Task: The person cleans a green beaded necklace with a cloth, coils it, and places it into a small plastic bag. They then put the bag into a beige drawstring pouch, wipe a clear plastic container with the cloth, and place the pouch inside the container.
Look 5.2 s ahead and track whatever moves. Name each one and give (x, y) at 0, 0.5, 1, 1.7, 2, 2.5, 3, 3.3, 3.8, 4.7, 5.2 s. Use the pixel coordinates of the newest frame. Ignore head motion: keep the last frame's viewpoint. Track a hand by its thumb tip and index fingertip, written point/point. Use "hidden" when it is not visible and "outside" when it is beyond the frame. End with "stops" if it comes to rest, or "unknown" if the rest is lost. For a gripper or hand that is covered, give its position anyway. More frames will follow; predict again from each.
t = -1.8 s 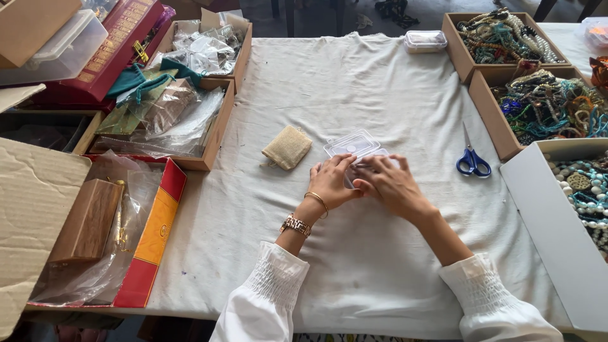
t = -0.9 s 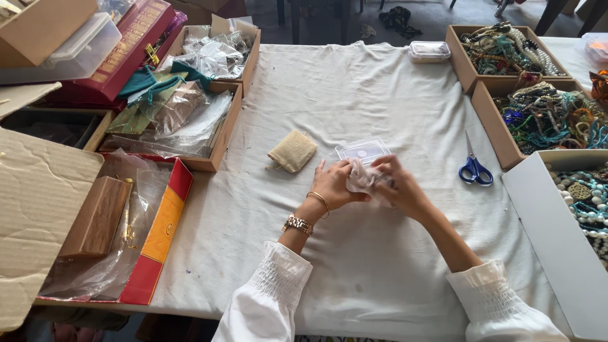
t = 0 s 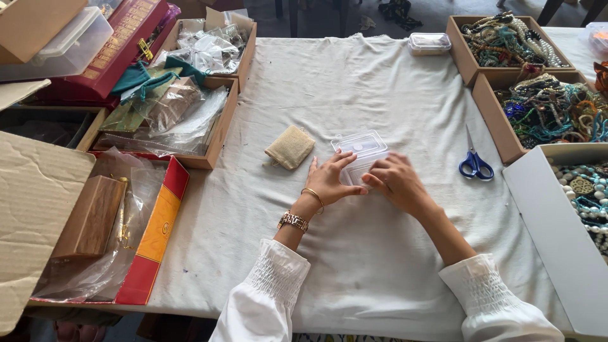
pale pink cloth: (385, 176) (384, 175) (383, 174) (381, 176) (376, 175) (377, 177) (373, 176) (360, 173) (377, 168) (363, 175) (366, 179)
right hand: (365, 179)/(370, 184) (353, 195)/(354, 177) (355, 195)/(358, 175) (372, 184)/(371, 163) (363, 193)/(362, 164) (361, 199)/(360, 175) (359, 198)/(365, 182) (355, 201)/(354, 180) (361, 191)/(381, 168) (364, 179)/(362, 165) (360, 178)/(362, 173)

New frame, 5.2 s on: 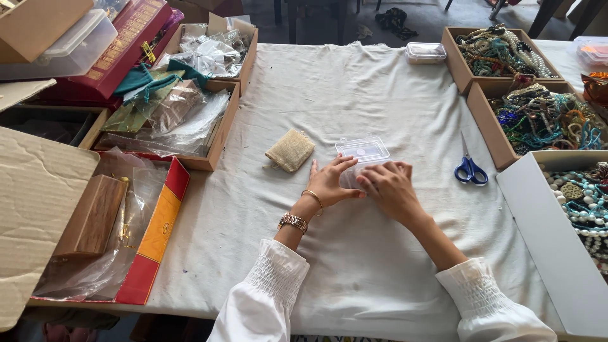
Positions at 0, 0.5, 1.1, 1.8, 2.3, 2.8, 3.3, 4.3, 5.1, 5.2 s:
pale pink cloth: (367, 180) (369, 185) (452, 157) (460, 176) stops
beige drawstring pouch: (290, 150) (290, 150) (290, 150) (290, 150) (294, 148) (294, 148) (297, 147) (370, 162) (371, 159) (373, 156)
left hand: (364, 198)/(356, 160) (361, 197)/(357, 161) (360, 197)/(349, 159) (347, 172)/(336, 148) (309, 164)/(291, 144) (306, 148)/(289, 137) (299, 150)/(287, 133) (372, 182)/(365, 151) (357, 159)/(348, 160) (358, 160)/(350, 159)
right hand: (360, 180)/(362, 175) (350, 188)/(359, 184) (437, 146)/(451, 149) (365, 189)/(363, 161) (365, 186)/(367, 155) (364, 186)/(365, 158) (364, 186)/(365, 161) (389, 164)/(390, 150) (389, 164)/(389, 155) (389, 164)/(389, 158)

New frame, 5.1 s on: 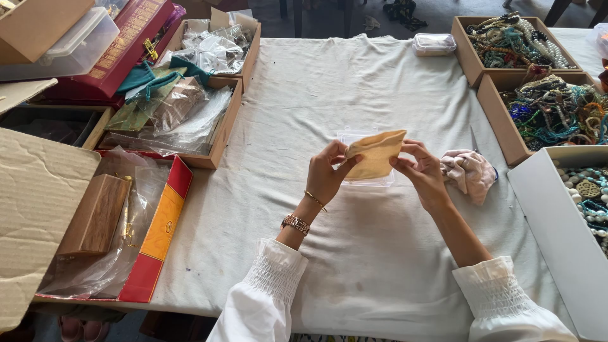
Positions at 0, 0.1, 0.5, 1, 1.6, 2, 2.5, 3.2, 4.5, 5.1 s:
beige drawstring pouch: (374, 156) (376, 153) (377, 149) (376, 169) (378, 168) (369, 160) (371, 170) (369, 178) stops
left hand: (360, 156)/(351, 157) (361, 157)/(353, 156) (360, 159)/(356, 152) (353, 160)/(359, 155) (363, 164)/(358, 149) (357, 160)/(353, 145) (354, 165)/(340, 145) (352, 171)/(351, 166) (339, 190)/(335, 177) (343, 184)/(337, 172)
right hand: (393, 161)/(393, 152) (393, 161)/(393, 154) (399, 157)/(399, 150) (396, 163)/(399, 156) (399, 165)/(402, 159) (394, 161)/(396, 139) (392, 166)/(395, 155) (385, 174)/(389, 160) (396, 186)/(393, 180) (386, 178)/(393, 169)

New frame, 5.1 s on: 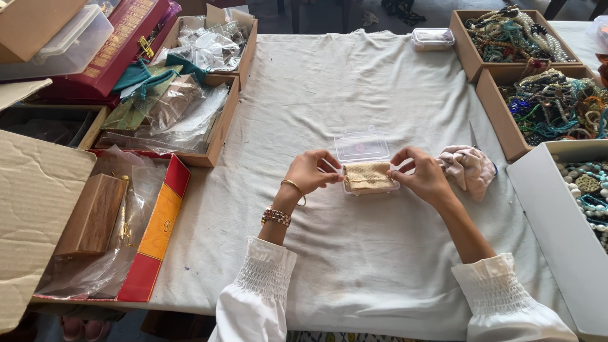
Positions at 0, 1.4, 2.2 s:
left hand: (344, 180)/(337, 168) (349, 177)/(334, 155) (341, 165)/(343, 144)
right hand: (387, 173)/(394, 164) (389, 172)/(391, 145) (396, 169)/(394, 143)

